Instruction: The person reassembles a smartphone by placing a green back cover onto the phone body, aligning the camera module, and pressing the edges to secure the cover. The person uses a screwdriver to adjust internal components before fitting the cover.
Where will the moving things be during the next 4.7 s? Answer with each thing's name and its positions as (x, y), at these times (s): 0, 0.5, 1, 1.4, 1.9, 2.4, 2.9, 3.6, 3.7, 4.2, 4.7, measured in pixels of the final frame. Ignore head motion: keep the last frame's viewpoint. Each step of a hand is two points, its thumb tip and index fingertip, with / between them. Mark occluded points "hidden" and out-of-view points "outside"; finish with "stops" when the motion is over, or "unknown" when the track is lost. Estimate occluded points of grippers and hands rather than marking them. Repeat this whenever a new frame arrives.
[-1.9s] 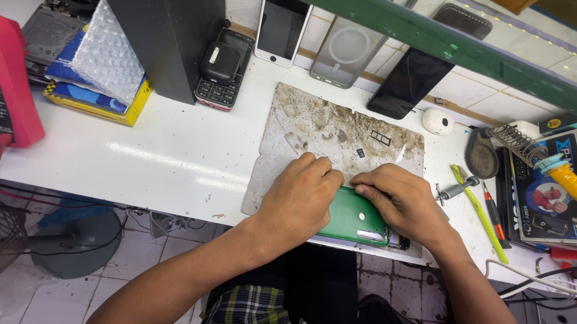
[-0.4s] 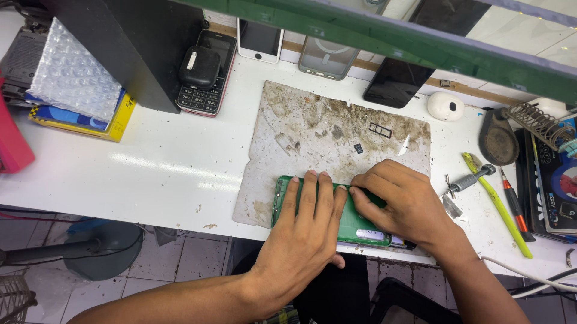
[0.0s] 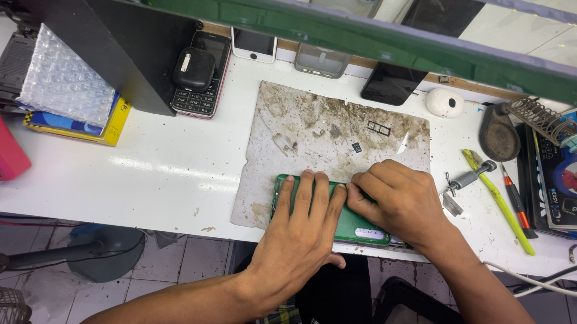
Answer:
right hand: (350, 188)/(358, 184) (347, 186)/(358, 184) (354, 190)/(356, 181) (351, 187)/(361, 183) (351, 187)/(360, 185) (352, 190)/(358, 184) (359, 192)/(361, 179) (383, 188)/(379, 174) (380, 193)/(380, 182) (382, 198)/(379, 185) (374, 202)/(377, 189)

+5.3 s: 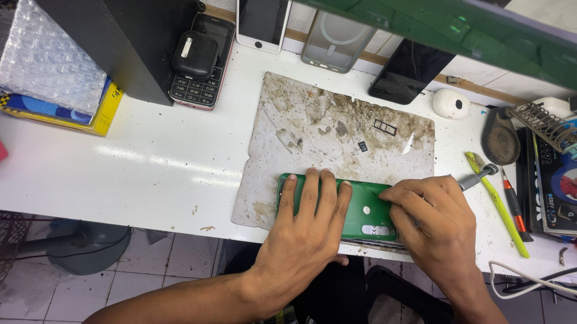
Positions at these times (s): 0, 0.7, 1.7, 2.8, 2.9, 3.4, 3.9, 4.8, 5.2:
left hand: (342, 263)/(338, 183) (343, 266)/(339, 183) (342, 266)/(339, 184) (342, 264)/(339, 183) (343, 259)/(339, 182) (342, 245)/(340, 181) (341, 261)/(340, 181) (342, 231)/(340, 181) (343, 242)/(339, 181)
right hand: (393, 205)/(392, 194) (397, 183)/(398, 174) (382, 199)/(382, 188) (397, 185)/(397, 174) (388, 189)/(386, 182) (376, 188)/(404, 180) (378, 188)/(406, 186) (371, 188)/(393, 199) (367, 187)/(389, 198)

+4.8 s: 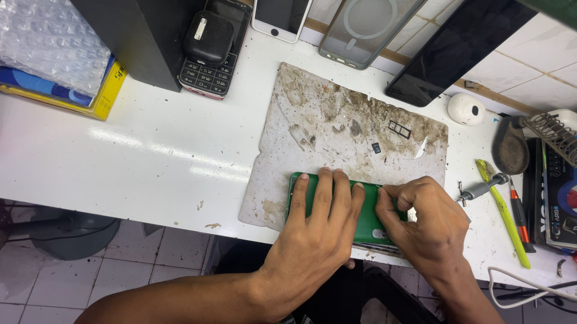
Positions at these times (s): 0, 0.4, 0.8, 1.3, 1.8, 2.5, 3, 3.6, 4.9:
green phone back cover: (347, 210) (348, 209) (348, 208) (349, 207) (347, 207) (347, 206) (347, 208) (347, 205) (354, 235)
left hand: (347, 232)/(351, 182) (347, 244)/(350, 182) (347, 259)/(351, 181) (349, 263)/(351, 180) (348, 263)/(351, 181) (349, 268)/(354, 185) (347, 270)/(354, 181) (343, 272)/(353, 181) (359, 211)/(352, 199)
right hand: (380, 191)/(403, 204) (376, 190)/(400, 202) (379, 187)/(397, 179) (380, 185)/(393, 168) (375, 188)/(387, 172) (373, 183)/(386, 171) (377, 189)/(387, 165) (394, 187)/(398, 172) (381, 203)/(384, 190)

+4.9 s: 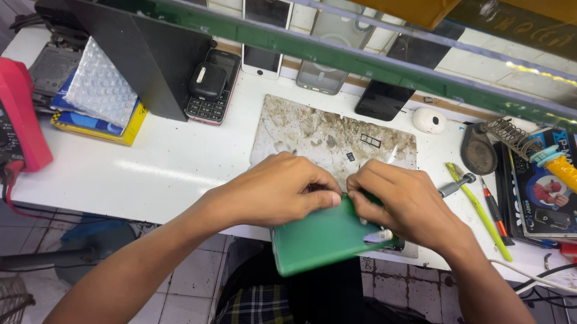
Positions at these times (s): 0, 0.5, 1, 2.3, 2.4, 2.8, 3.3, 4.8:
green phone back cover: (334, 230) outside outside outside outside outside outside outside
left hand: (333, 207)/(331, 200) (291, 276)/outside (312, 294)/outside (324, 300)/outside (324, 299)/outside (322, 297)/outside (328, 294)/outside (332, 299)/outside
right hand: (355, 202)/(356, 190) (345, 314)/(329, 283) outside/(343, 313) outside/(341, 317) outside/(340, 316) outside/(336, 313) (342, 317)/(343, 311) (357, 316)/(357, 304)

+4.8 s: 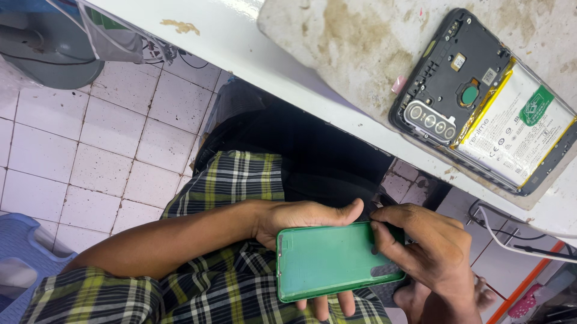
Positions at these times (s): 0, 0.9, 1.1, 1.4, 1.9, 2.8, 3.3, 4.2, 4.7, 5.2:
green phone back cover: (342, 259) (319, 243) (319, 242) (320, 243) (320, 248) stops
left hand: (349, 200)/(358, 280) (333, 220)/(315, 216) (332, 220)/(314, 217) (331, 218)/(310, 223) (330, 221)/(308, 228) (330, 223)/(311, 223) (330, 222)/(308, 223) (319, 225)/(304, 224) (319, 223)/(303, 226) (318, 223)/(300, 226)
right hand: (372, 226)/(378, 215) (356, 223)/(353, 209) (355, 223)/(352, 209) (353, 223)/(354, 208) (353, 228)/(353, 214) (350, 227)/(350, 216) (355, 227)/(353, 212) (345, 224)/(348, 215) (342, 231)/(348, 222) (336, 230)/(345, 221)

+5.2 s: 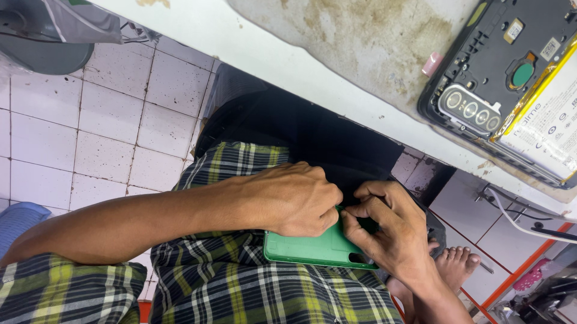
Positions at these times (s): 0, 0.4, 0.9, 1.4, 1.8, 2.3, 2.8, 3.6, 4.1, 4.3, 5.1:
green phone back cover: (325, 238) (325, 240) (321, 232) (320, 234) (319, 237) (318, 239) (317, 230) (319, 214) (322, 202) (325, 204) (318, 200)
left hand: (326, 213)/(307, 216) (332, 212)/(308, 218) (331, 207)/(307, 213) (333, 208)/(311, 211) (330, 212)/(300, 219) (330, 213)/(305, 219) (321, 200)/(307, 206) (255, 197)/(348, 231) (273, 215)/(362, 222) (271, 208)/(345, 235) (260, 213)/(362, 196)
right hand: (345, 219)/(354, 210) (345, 220)/(357, 214) (348, 218)/(354, 200) (352, 209)/(361, 191) (354, 212)/(362, 198) (351, 214)/(361, 201) (387, 219)/(388, 200) (381, 175)/(376, 161) (410, 189)/(393, 174) (403, 218)/(370, 203) (400, 278)/(403, 251)

